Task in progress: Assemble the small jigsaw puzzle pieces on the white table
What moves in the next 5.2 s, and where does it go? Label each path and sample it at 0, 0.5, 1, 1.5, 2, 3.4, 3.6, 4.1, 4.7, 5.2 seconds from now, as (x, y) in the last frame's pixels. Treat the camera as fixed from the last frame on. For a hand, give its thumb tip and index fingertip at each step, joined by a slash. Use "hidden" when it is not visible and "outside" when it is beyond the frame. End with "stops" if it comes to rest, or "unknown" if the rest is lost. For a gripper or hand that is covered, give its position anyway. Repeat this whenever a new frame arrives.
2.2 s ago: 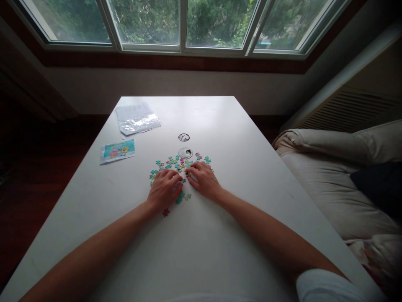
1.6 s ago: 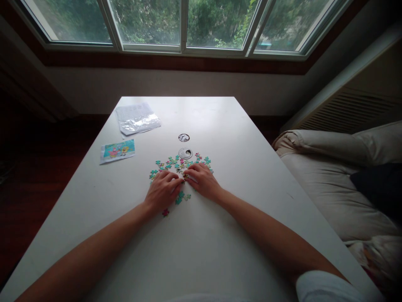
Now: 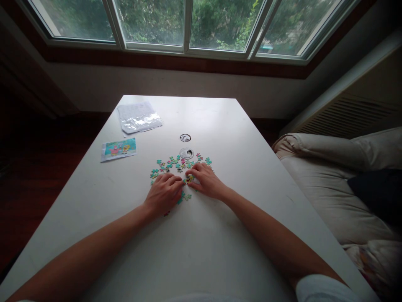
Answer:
left hand: (182, 190)/(185, 186) (182, 193)/(186, 185) (181, 192)/(184, 186) (182, 193)/(184, 186) (182, 191)/(184, 187) (184, 196)/(186, 190) stops
right hand: (189, 184)/(186, 176) (190, 187)/(187, 180) (192, 186)/(191, 183) (192, 186)/(189, 182) (192, 187)/(189, 183) (191, 187)/(191, 184) (191, 187)/(190, 185) (193, 184)/(189, 180) (192, 179)/(191, 178) (201, 166)/(199, 167)

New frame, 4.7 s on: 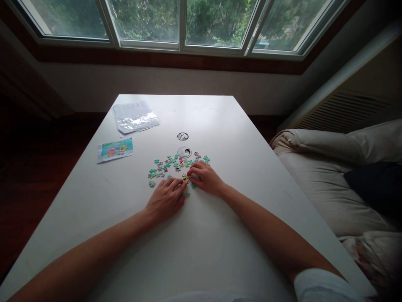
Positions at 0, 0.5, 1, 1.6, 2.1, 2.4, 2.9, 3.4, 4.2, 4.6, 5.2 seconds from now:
dark-patterned puzzle piece: hidden hidden (177, 169) (177, 169) (177, 169) (177, 169) (175, 171) (175, 171) (177, 170) (182, 170) (186, 173)
left hand: (184, 196)/(188, 186) (183, 195)/(188, 186) (178, 189)/(179, 169) (173, 196)/(174, 176) (170, 179)/(174, 167) (171, 180)/(175, 173) (174, 180)/(177, 173) (174, 174)/(175, 170) (175, 172)/(177, 172) (181, 172)/(182, 171) (182, 174)/(182, 176)
right hand: (190, 178)/(189, 177) (198, 165)/(197, 166) (189, 187)/(186, 169) (193, 169)/(194, 161) (185, 193)/(187, 186) (198, 170)/(195, 171) (195, 170)/(192, 170) (195, 169)/(193, 170) (195, 170)/(193, 170) (191, 173)/(190, 174) (189, 176)/(189, 175)

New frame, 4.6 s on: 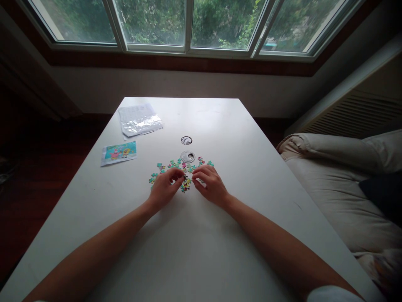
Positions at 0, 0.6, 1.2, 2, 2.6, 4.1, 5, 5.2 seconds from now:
dark-patterned puzzle piece: (185, 177) (188, 180) (189, 182) (186, 190) (187, 191) (188, 194) stops
left hand: (183, 179)/(184, 177) (185, 181)/(185, 182) (186, 184)/(185, 186) (182, 187)/(182, 187) (182, 187)/(182, 186) (182, 185)/(185, 185) (186, 192)/(186, 184) (186, 194)/(186, 183)
right hand: (194, 180)/(193, 181) (191, 184)/(191, 182) (193, 183)/(192, 181) (191, 190)/(189, 192) (192, 189)/(190, 190) (195, 180)/(195, 183) stops

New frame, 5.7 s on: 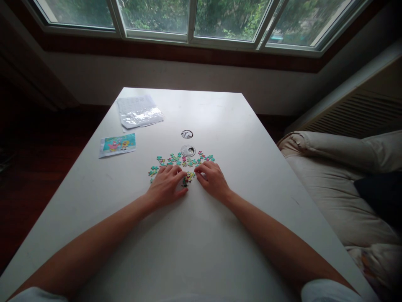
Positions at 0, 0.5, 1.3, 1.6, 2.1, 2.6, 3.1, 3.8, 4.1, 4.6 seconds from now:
multicolored puzzle piece: (163, 162) (163, 162) (166, 165) (168, 166) (194, 197) (190, 189) (191, 187) hidden hidden hidden
left hand: (186, 189)/(188, 177) (195, 213)/(197, 194) (170, 168)/(167, 166) (168, 168)/(169, 167) (192, 196)/(193, 200) (191, 191)/(189, 194) (191, 191)/(193, 190) (188, 187)/(190, 184) (187, 187)/(190, 181) (187, 186)/(190, 180)
right hand: (198, 173)/(196, 174) (207, 163)/(205, 165) (207, 164)/(204, 165) (208, 163)/(206, 164) (222, 155)/(219, 155) (219, 159)/(217, 160) (217, 160)/(215, 162) (204, 168)/(203, 166) (207, 168)/(201, 167) (204, 170)/(201, 170)

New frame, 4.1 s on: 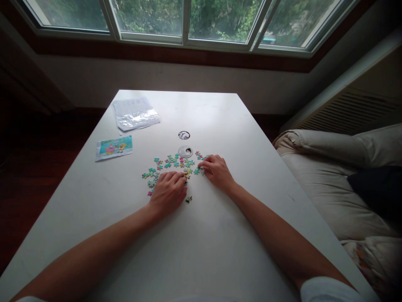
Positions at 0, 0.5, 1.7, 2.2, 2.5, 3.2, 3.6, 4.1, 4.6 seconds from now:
teal puzzle piece: (197, 172) (197, 174) (195, 176) (193, 178) (193, 178) (191, 182) (195, 174) (193, 173) (191, 176)
right hand: (205, 168)/(199, 168) (202, 170)/(198, 171) (200, 172)/(198, 169) (199, 175)/(196, 172) (198, 177)/(196, 174) (192, 182)/(193, 183) (197, 174)/(196, 174) (196, 174)/(195, 174) (193, 175)/(193, 177)

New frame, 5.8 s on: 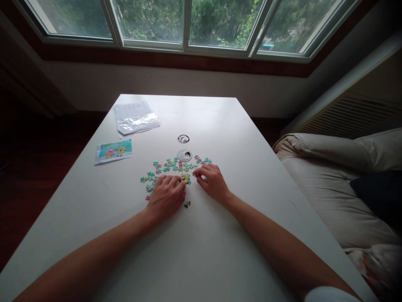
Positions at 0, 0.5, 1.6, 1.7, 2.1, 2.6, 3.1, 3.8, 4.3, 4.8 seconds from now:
dark-patterned puzzle piece: (187, 205) (187, 205) (186, 191) (186, 191) (184, 187) stops
left hand: (184, 191)/(186, 185) (181, 186)/(183, 183) (177, 183)/(180, 183) (177, 183)/(180, 183) (180, 186)/(181, 186) stops
right hand: (197, 175)/(194, 176) (191, 183)/(188, 183) (189, 195)/(187, 192) (190, 196)/(187, 192) (189, 189)/(188, 189) (185, 186)/(187, 185) (189, 183)/(189, 186) (191, 188)/(183, 188) (191, 189)/(184, 189) (190, 191)/(186, 192)

